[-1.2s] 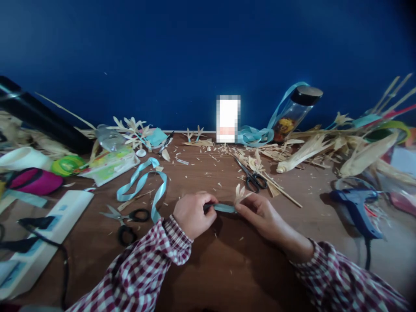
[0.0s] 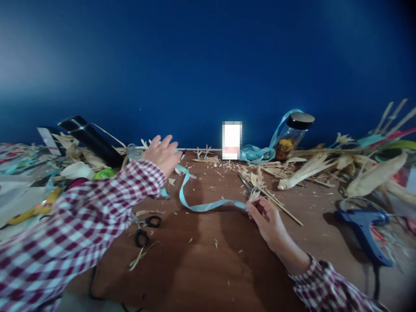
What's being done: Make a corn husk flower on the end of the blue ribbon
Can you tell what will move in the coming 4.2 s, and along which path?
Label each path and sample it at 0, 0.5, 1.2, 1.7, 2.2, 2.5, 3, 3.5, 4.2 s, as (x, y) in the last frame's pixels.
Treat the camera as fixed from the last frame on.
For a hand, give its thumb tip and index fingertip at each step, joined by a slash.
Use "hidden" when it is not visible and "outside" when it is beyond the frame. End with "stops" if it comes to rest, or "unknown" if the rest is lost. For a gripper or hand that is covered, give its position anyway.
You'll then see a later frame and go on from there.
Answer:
small corn husk flower: (253, 197) (247, 199) (242, 204) (241, 204) (240, 207) (242, 205) (241, 207) (239, 207) (237, 207)
long light blue ribbon: (184, 180) (184, 172) stops
left hand: (176, 160)/(186, 160) (238, 212)/(239, 209) (229, 215)/(237, 215) (227, 214)/(236, 203) (231, 221)/(234, 217) (231, 220)/(235, 219) (232, 220)/(233, 222) (233, 220)/(234, 225) (232, 223)/(232, 227)
right hand: (246, 203)/(249, 210) (243, 207)/(248, 213) (238, 213)/(238, 217) (237, 214)/(236, 215) (237, 215)/(237, 219) (237, 213)/(238, 219) (236, 214)/(238, 219) stops

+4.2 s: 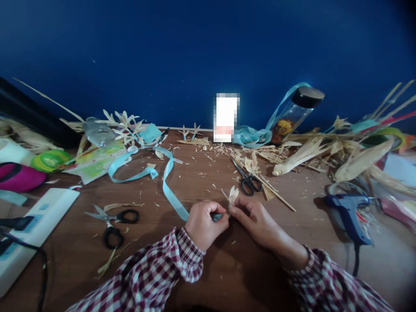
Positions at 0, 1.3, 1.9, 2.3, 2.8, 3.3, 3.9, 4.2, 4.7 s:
small corn husk flower: (232, 198) (229, 195) (234, 199) (230, 195) (230, 198) (231, 196) (232, 196) (233, 199) (238, 205)
long light blue ribbon: (168, 155) (165, 156) (165, 156) (164, 156) (164, 156) (161, 156) stops
left hand: (226, 215)/(226, 219) (229, 213)/(227, 219) (228, 213)/(230, 219) (226, 211)/(226, 216) (224, 212)/(226, 214) (224, 211)/(226, 211) (223, 211)/(224, 211) (224, 212)/(224, 214) (228, 221)/(230, 223)
right hand: (231, 208)/(232, 214) (234, 202)/(232, 214) (232, 206)/(233, 215) (233, 204)/(229, 211) (231, 208)/(233, 215) (230, 208)/(234, 214) (230, 208)/(230, 212) (230, 210)/(232, 212) (238, 212)/(235, 204)

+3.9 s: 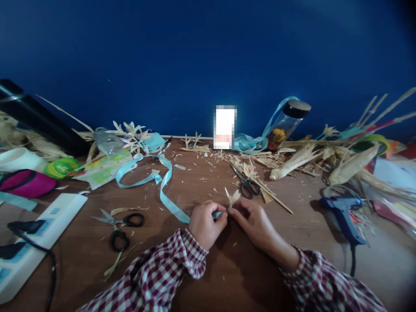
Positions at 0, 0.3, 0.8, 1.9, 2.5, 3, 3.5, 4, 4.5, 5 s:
small corn husk flower: (232, 198) (233, 201) (238, 207) (235, 207) stops
blue hot glue gun: (343, 211) (343, 211) (343, 211) (343, 211) (378, 209) (284, 234) (266, 229) (267, 232) (273, 234) (275, 231)
left hand: (224, 213)/(225, 213) (225, 214)/(226, 216) (229, 223)/(231, 225) (227, 219)/(229, 220) (219, 221)/(227, 213) (220, 221)/(226, 208) stops
right hand: (230, 210)/(231, 214) (231, 212)/(233, 214) (238, 213)/(235, 206) (312, 224)/(308, 218) (373, 224)/(388, 209) (304, 249)/(289, 240) (279, 242)/(269, 244) (282, 247)/(270, 248) (290, 249)/(276, 245) (292, 249)/(284, 256)

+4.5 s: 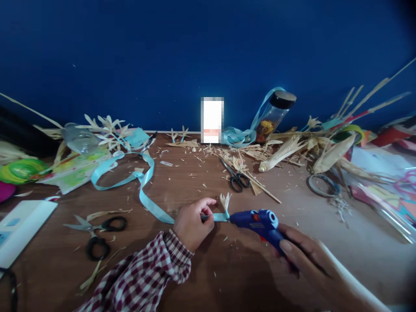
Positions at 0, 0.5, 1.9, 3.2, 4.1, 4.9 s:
blue hot glue gun: (262, 225) (263, 222) (263, 215) (249, 217) (257, 218) (251, 217)
right hand: (278, 239)/(265, 236) (280, 239)/(272, 246) (280, 230)/(269, 223) (266, 230)/(258, 226) (269, 228)/(275, 247) (264, 221)/(271, 242)

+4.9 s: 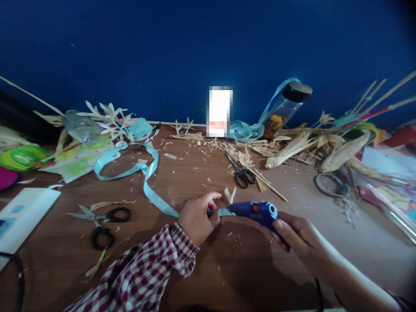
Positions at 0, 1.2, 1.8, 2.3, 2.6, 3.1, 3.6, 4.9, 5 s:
blue hot glue gun: (260, 214) (258, 223) (260, 217) (260, 215) (259, 214) (262, 213) (260, 211) (356, 191) (345, 191)
right hand: (272, 219)/(278, 240) (269, 230)/(264, 235) (271, 223)/(277, 241) (274, 221)/(280, 241) (271, 221)/(279, 239) (274, 219)/(282, 241) (272, 217)/(280, 238) (352, 204)/(365, 190) (345, 203)/(355, 191)

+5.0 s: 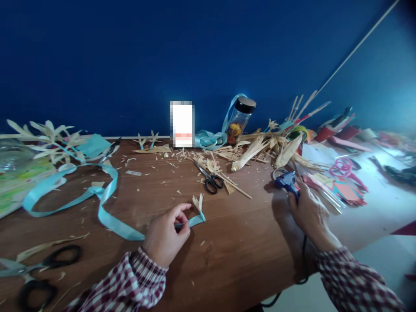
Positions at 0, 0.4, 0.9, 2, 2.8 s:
blue hot glue gun: (288, 183) (277, 186) stops
left hand: (185, 222)/(191, 207) (184, 224)/(190, 205) (184, 224)/(188, 201) (184, 225)/(189, 226) (184, 232)/(193, 229)
right hand: (292, 192)/(298, 181) (262, 196)/(262, 189) (198, 207)/(201, 205) (195, 214)/(200, 213) (192, 216)/(198, 217)

